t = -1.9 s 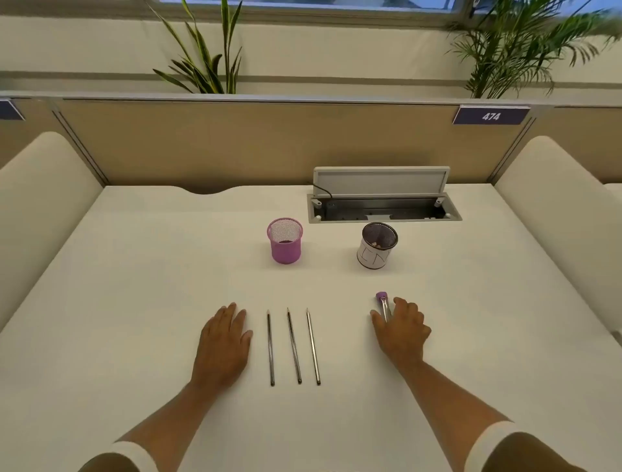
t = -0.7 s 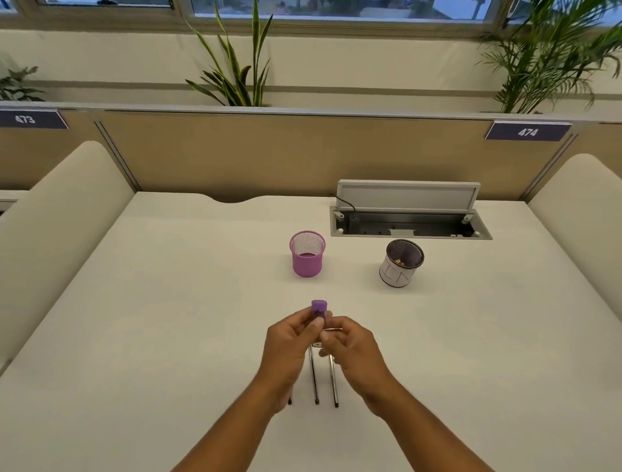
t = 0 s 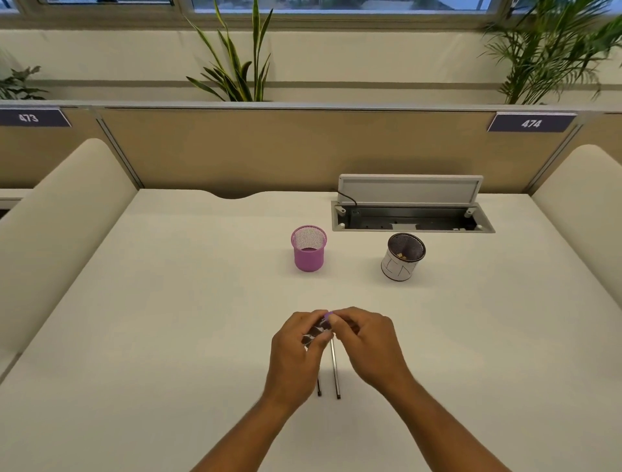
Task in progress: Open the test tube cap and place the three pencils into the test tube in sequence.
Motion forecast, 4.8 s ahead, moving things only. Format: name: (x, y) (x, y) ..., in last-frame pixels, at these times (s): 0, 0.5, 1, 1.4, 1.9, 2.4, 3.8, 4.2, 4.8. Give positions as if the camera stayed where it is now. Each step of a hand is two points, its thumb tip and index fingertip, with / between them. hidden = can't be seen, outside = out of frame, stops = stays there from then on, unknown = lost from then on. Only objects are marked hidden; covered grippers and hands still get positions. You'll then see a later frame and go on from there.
clear tube sharpener with purple flip cap: (318, 328) (295, 327) (282, 323) (284, 325) (290, 321) (295, 326) (300, 310) (298, 308) (299, 303)
silver and black pencil: (334, 361) (334, 361) (333, 354) (346, 344) (356, 334) (352, 344) (342, 342) (330, 345) (327, 336)
left hand: (328, 328)/(331, 310) (303, 327)/(304, 308) (290, 325)/(283, 311) (289, 329)/(287, 314) (286, 326)/(290, 314) (285, 330)/(296, 319) (286, 300)/(288, 291) (285, 295)/(289, 286) (285, 290)/(289, 280)
right hand: (334, 314)/(325, 316) (345, 319)/(339, 329) (330, 354)/(342, 357) (352, 350)/(354, 358) (366, 341)/(361, 341) (361, 347)/(356, 352) (336, 351)/(350, 355) (334, 343)/(332, 365) (327, 336)/(335, 354)

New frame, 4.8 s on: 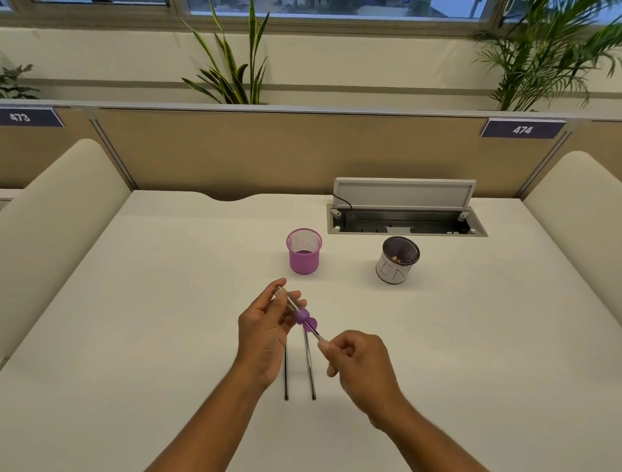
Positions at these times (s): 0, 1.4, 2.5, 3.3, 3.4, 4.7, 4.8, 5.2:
clear tube sharpener with purple flip cap: (294, 306) (298, 306) (299, 303) (303, 299) (298, 297) (271, 310) stops
silver and black pencil: (322, 340) (340, 339) (357, 348) hidden hidden (388, 346) stops
left hand: (280, 293)/(284, 283) (286, 296)/(284, 287) (288, 293)/(288, 284) (288, 290)/(297, 279) (283, 290)/(293, 278) (258, 303)/(265, 301) stops
right hand: (322, 339)/(330, 358) (327, 343)/(346, 354) (316, 340)/(338, 338) (327, 327)/(313, 348) (326, 330)/(310, 351) (382, 344)/(381, 351) (383, 344)/(381, 350) (381, 341)/(384, 346)

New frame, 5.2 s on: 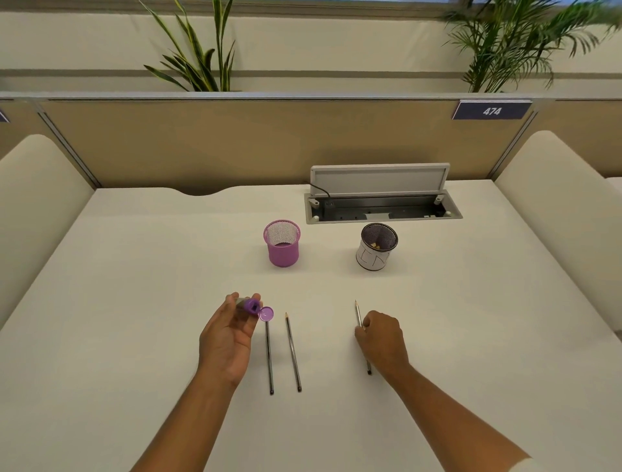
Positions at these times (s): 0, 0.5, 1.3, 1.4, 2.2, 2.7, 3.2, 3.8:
clear tube sharpener with purple flip cap: (247, 305) (247, 306) (252, 310) (255, 311) (273, 310) (274, 304) (273, 303) (282, 302)
silver and black pencil: (362, 335) (350, 317) stops
silver and black pencil: (294, 352) (294, 352) (316, 332) (321, 322) (322, 340) (317, 331) (315, 331) (322, 334)
left hand: (233, 298)/(239, 296) (233, 299)/(240, 296) (237, 307)/(241, 302) (240, 307)/(244, 302) (258, 304)/(263, 297) (259, 299)/(260, 290) (259, 295)/(259, 285) (270, 294)/(268, 283)
right hand: (363, 327)/(367, 332) (307, 324)/(318, 324) (322, 334)/(325, 340) (326, 328)/(327, 334) (321, 339)/(321, 342) (313, 337)/(330, 347) (316, 336)/(324, 340) (307, 338)/(328, 337)

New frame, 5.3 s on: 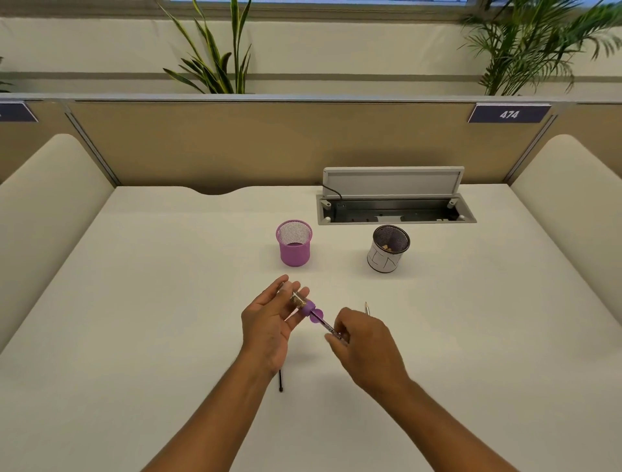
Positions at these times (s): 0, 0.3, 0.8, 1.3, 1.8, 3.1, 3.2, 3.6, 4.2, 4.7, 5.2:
clear tube sharpener with purple flip cap: (298, 300) (298, 301) (299, 304) (303, 307) (291, 302) (266, 306) (265, 306) (262, 302) (253, 299) (244, 301) (262, 303)
silver and black pencil: (333, 332) (329, 327) (331, 321) (333, 351) (339, 367) (387, 333) stops
silver and black pencil: (281, 380) (281, 380) (281, 380) (281, 380) (281, 380) (281, 380) (281, 380) (281, 380) (281, 380) (276, 344) (306, 319)
left hand: (289, 289)/(287, 280) (288, 291)/(286, 283) (290, 294)/(287, 287) (291, 294)/(296, 285) (277, 295)/(286, 285) (252, 300)/(256, 295) (252, 300)/(256, 296) (248, 296)/(252, 293) (241, 293)/(244, 290) (230, 297)/(234, 292) (248, 298)/(252, 295)
right hand: (323, 337)/(339, 336) (325, 325)/(336, 340) (328, 338)/(338, 337) (326, 330)/(320, 352) (328, 337)/(321, 355) (390, 329)/(384, 332) (390, 329)/(384, 332) (388, 323)/(390, 330) (299, 322)/(312, 322) (282, 345)/(288, 346) (316, 321)/(319, 328)

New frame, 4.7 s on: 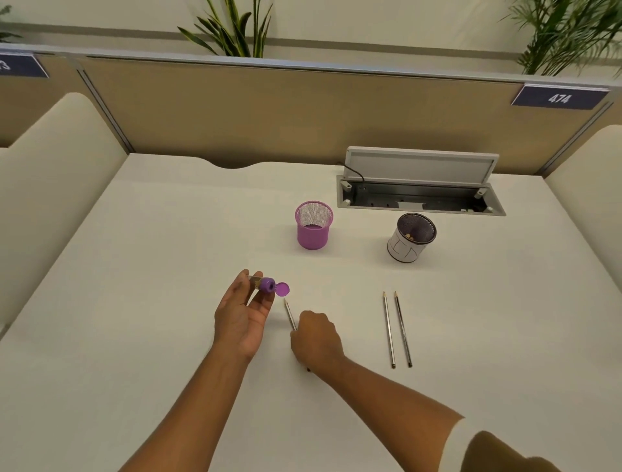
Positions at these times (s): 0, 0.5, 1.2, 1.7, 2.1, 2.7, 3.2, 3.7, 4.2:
clear tube sharpener with purple flip cap: (260, 283) (279, 287) (289, 285) (297, 290) (300, 289) (303, 286) (306, 290) (308, 291) (305, 295)
silver and black pencil: (295, 332) (332, 310) (342, 330) (342, 323) (338, 325) (343, 316) (348, 325) (338, 327) (336, 328)
left hand: (247, 278)/(250, 273) (266, 281)/(269, 277) (276, 279)/(282, 276) (284, 278)/(286, 274) (291, 279)/(289, 270) (296, 276)/(292, 268) (297, 277)/(294, 269) (299, 281)/(298, 273) (298, 283)/(296, 275)
right hand: (297, 330)/(302, 331) (335, 310)/(338, 317) (338, 325)/(342, 329) (334, 328)/(342, 324) (342, 309)/(340, 335) (338, 321)/(350, 334) (335, 326)/(348, 330) (334, 318)/(336, 335) (337, 315)/(341, 335)

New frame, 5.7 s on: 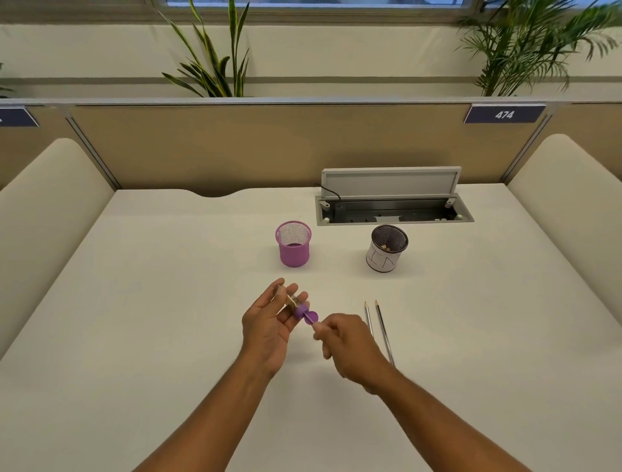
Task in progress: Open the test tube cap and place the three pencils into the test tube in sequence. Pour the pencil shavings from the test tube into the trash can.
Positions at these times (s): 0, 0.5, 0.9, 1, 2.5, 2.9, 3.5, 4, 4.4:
clear tube sharpener with purple flip cap: (294, 304) (285, 295) (279, 300) (277, 304) (299, 305) (318, 296) (323, 283) (329, 279) (330, 278)
silver and black pencil: (318, 328) (332, 353) (339, 354) (345, 353) (363, 365) stops
left hand: (282, 292)/(284, 284) (273, 288)/(279, 279) (270, 296)/(272, 290) (267, 298)/(271, 294) (287, 301)/(293, 298) (307, 303)/(311, 301) (315, 298)/(319, 289) (321, 298)/(327, 287) (323, 298)/(327, 287)
right hand: (317, 321)/(319, 341) (326, 325)/(312, 347) (336, 337)/(323, 344) (340, 339)/(332, 343) (328, 317)/(327, 311) (317, 303)/(333, 279) (327, 291)/(327, 263) (327, 288)/(328, 264) (326, 288)/(331, 269)

